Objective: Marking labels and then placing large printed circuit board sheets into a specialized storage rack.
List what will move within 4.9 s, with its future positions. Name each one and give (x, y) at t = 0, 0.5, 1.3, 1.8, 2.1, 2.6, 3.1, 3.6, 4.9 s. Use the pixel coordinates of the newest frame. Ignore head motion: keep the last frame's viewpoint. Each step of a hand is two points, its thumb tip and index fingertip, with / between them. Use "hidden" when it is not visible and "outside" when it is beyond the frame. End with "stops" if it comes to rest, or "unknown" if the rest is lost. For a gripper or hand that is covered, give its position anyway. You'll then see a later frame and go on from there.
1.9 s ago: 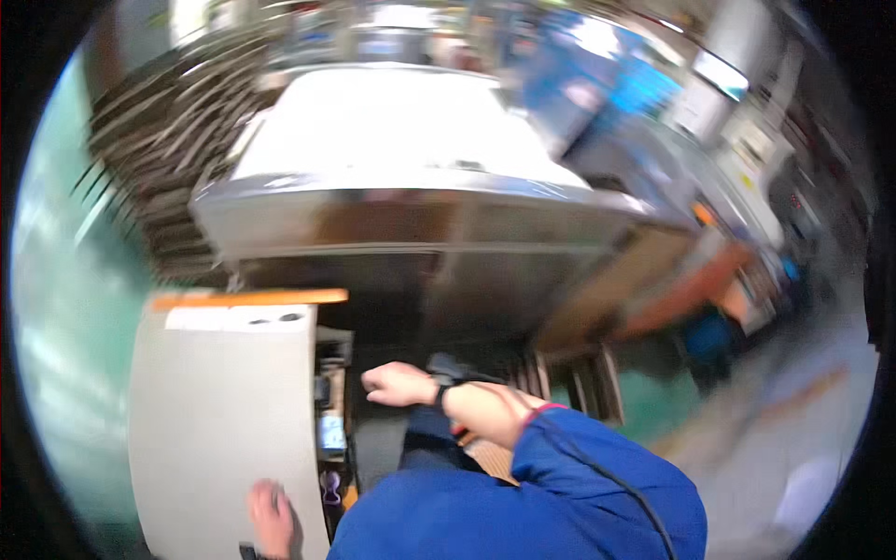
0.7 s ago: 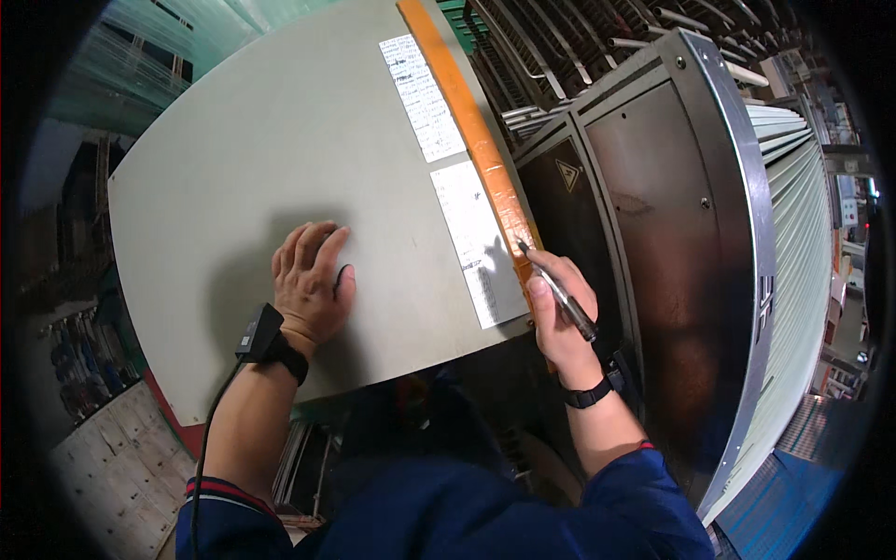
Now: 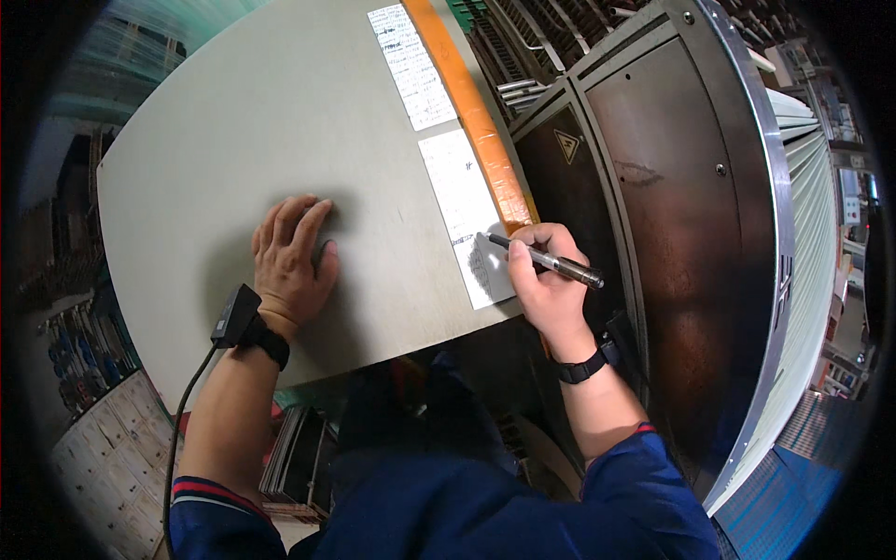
black and clear pen: (543, 259) (542, 260) (542, 260) (544, 259) (543, 252) (539, 248) (531, 239) (524, 227) (499, 254)
left hand: (320, 249)/(323, 202) (319, 249)/(323, 202) (317, 247)/(321, 203) (324, 249)/(325, 202) (322, 247)/(325, 202) (320, 246)/(324, 199) (310, 253)/(315, 207) (320, 249)/(323, 203) (392, 338)/(414, 322)
right hand: (510, 246)/(522, 244) (507, 248)/(521, 244) (509, 246)/(521, 242) (518, 247)/(525, 232) (527, 243)/(528, 233) (521, 241)/(523, 225) (521, 255)/(523, 220) (519, 252)/(523, 216) (470, 505)/(470, 501)

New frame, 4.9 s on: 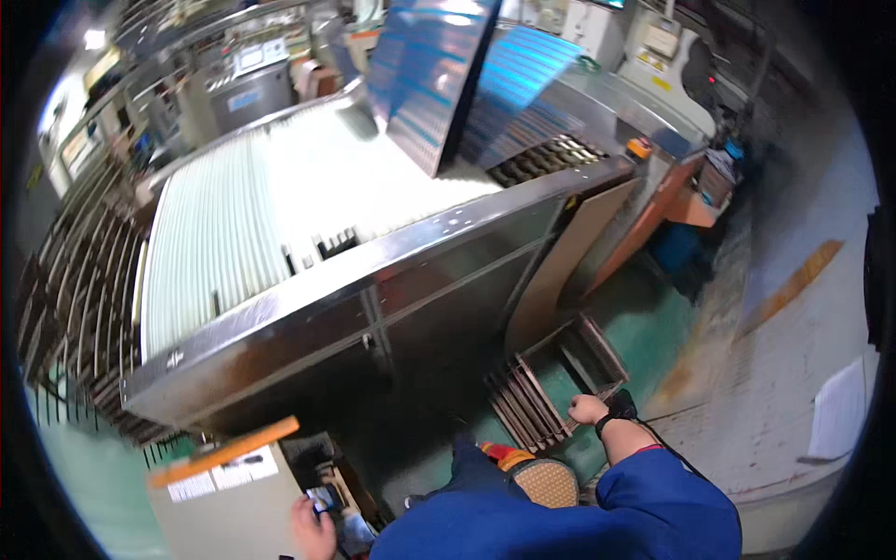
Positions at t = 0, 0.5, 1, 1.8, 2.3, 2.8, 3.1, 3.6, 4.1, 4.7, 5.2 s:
slotted metal board rack: (560, 381) (560, 381) (560, 381) (561, 374) (565, 369) (568, 368) (572, 354) (420, 306) outside outside outside
left hand: (321, 515)/(310, 501) (381, 458)/(375, 443) (394, 414)/(398, 402) (477, 397)/(466, 394) (474, 405)/(468, 402) (463, 416)/(458, 410) (436, 455)/(430, 447) (421, 476)/(407, 454) unknown
right hand: (563, 410)/(565, 407) (514, 382)/(515, 380) (561, 457)/(566, 457) (593, 339)/(598, 337) (602, 345)/(607, 345) (602, 365)/(598, 356) (640, 329)/(628, 317) (621, 174)/(579, 163) (278, 337)/(173, 369) (228, 529)/(204, 528) outside

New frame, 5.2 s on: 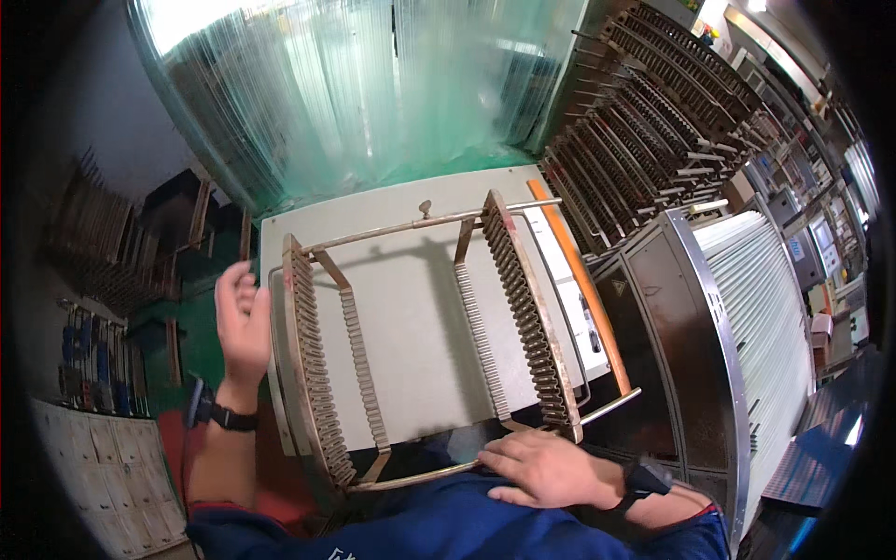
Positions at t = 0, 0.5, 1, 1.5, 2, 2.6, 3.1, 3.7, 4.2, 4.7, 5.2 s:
slotted metal board rack: (417, 343) (444, 345) (452, 350) (422, 340) (416, 333) (461, 372) stops
left hand: (267, 287)/(261, 271) (420, 195)/(414, 199) (421, 205)/(417, 208) (401, 374)/(412, 346) (310, 388)/(316, 363) (591, 385)/(620, 376) (722, 492)/(738, 485) (733, 491)/(742, 479) (736, 489)/(745, 477) (753, 490)/(760, 472) unknown
right hand: (497, 478)/(487, 444) (487, 468)/(491, 446) (485, 473)/(479, 453) (439, 431)/(439, 422) (477, 330)/(487, 326) (742, 490)/(738, 494) unknown

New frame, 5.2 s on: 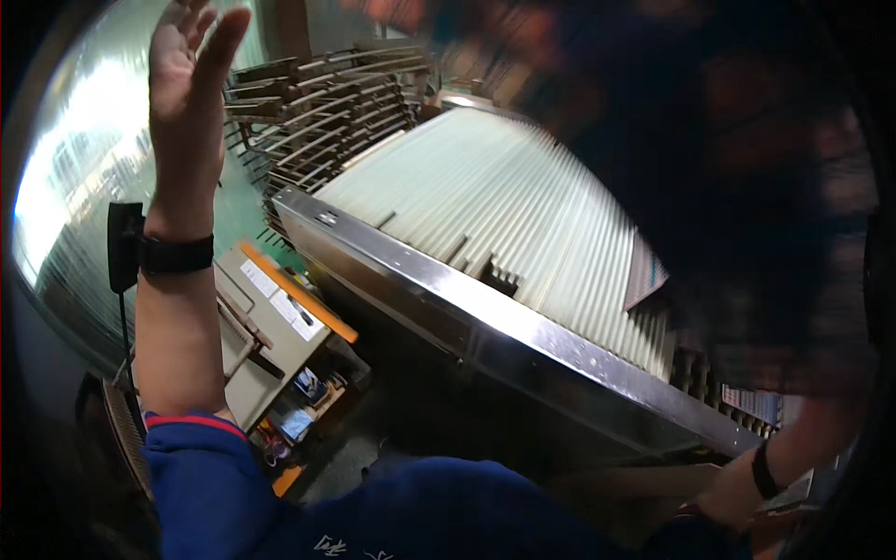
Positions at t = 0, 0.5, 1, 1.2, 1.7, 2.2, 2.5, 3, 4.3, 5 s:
stack of blue and copper circuit boards: (686, 154) (389, 162) (396, 214) (384, 227) (248, 251) (118, 305) (110, 310) (106, 319) (109, 305) (121, 295)
left hand: (228, 22)/outside (280, 212)/(283, 194) (282, 222)/(286, 209) (249, 238)/(252, 233) (126, 329)/(135, 336) (86, 382)/(92, 379) (81, 375)/(86, 372) (84, 389)/(90, 385) (78, 368)/(77, 360) (86, 384)/(88, 372)

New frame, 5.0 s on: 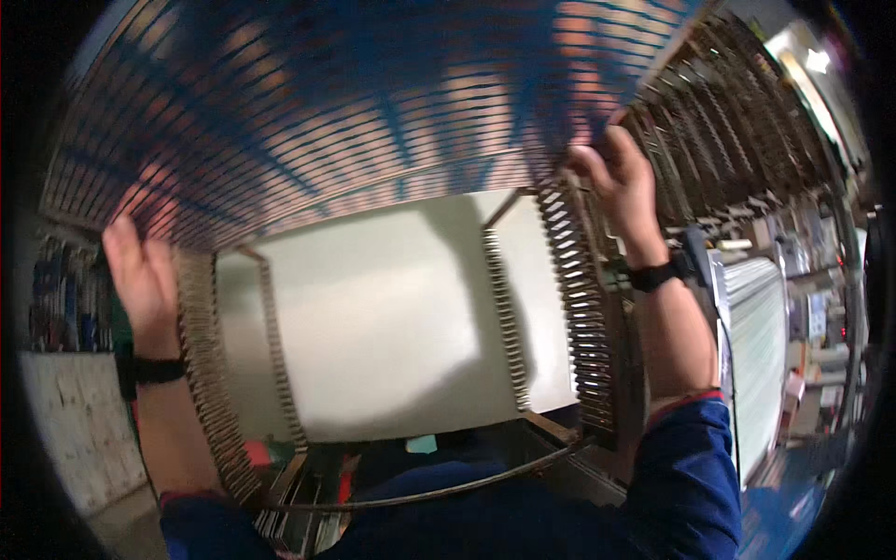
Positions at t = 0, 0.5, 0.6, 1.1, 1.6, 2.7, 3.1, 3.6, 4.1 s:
stack of blue and copper circuit boards: (364, 105) (388, 99) (386, 100) (346, 96) (325, 99) (348, 110) (384, 108) (338, 108) (391, 114)
left hand: (119, 214)/(139, 178) (132, 208)/(139, 178) (131, 209)/(139, 179) (129, 200)/(145, 176) (126, 211)/(137, 189) (127, 203)/(133, 186) (115, 220)/(122, 203) (111, 214)/(121, 190) (116, 215)/(122, 193)
right hand: (575, 148)/(579, 139) (574, 169)/(575, 156) (574, 171)/(576, 156) (640, 177)/(655, 152) (611, 176)/(615, 162) (612, 180)/(625, 166) (592, 176)/(611, 155) (620, 200)/(624, 183) (597, 189)/(616, 169)

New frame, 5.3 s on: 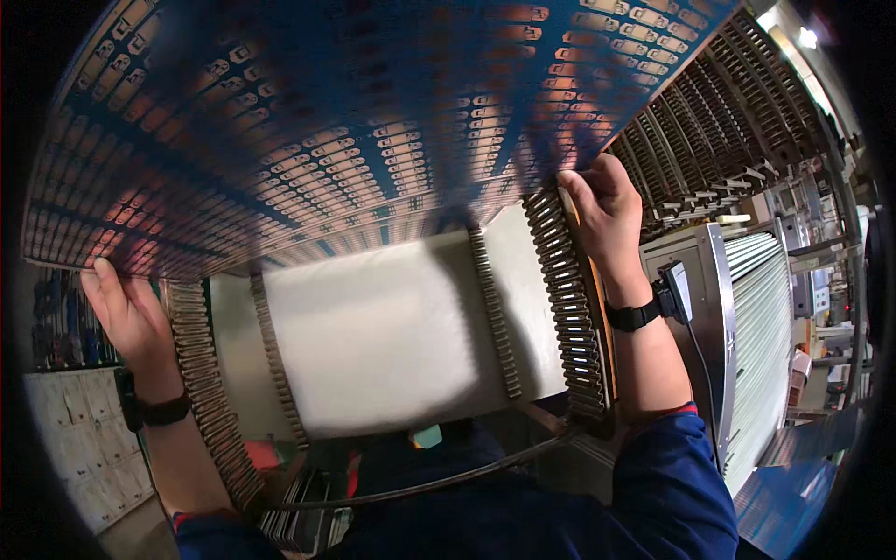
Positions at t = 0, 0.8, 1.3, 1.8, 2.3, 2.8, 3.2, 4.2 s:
slotted metal board rack: (382, 329) (382, 329) (382, 329) (382, 329) (382, 329) (382, 329) (382, 329) (371, 302)
stack of blue and copper circuit boards: (357, 119) (294, 135) (362, 129) (321, 137) (331, 153) (347, 185) (335, 197) (335, 197)
left hand: (100, 264)/(108, 235) (107, 265)/(98, 233) (109, 278)/(96, 252) (114, 263)/(102, 236) (123, 271)/(113, 248) (69, 279)/(55, 231) (101, 259)/(63, 205) (153, 302)/(101, 262)
right hand: (562, 175)/(574, 164) (602, 185)/(610, 178) (572, 190)/(583, 185) (624, 189)/(628, 174) (586, 191)/(587, 188) (626, 160)/(651, 94) (584, 177)/(602, 102) (631, 222)/(603, 186)

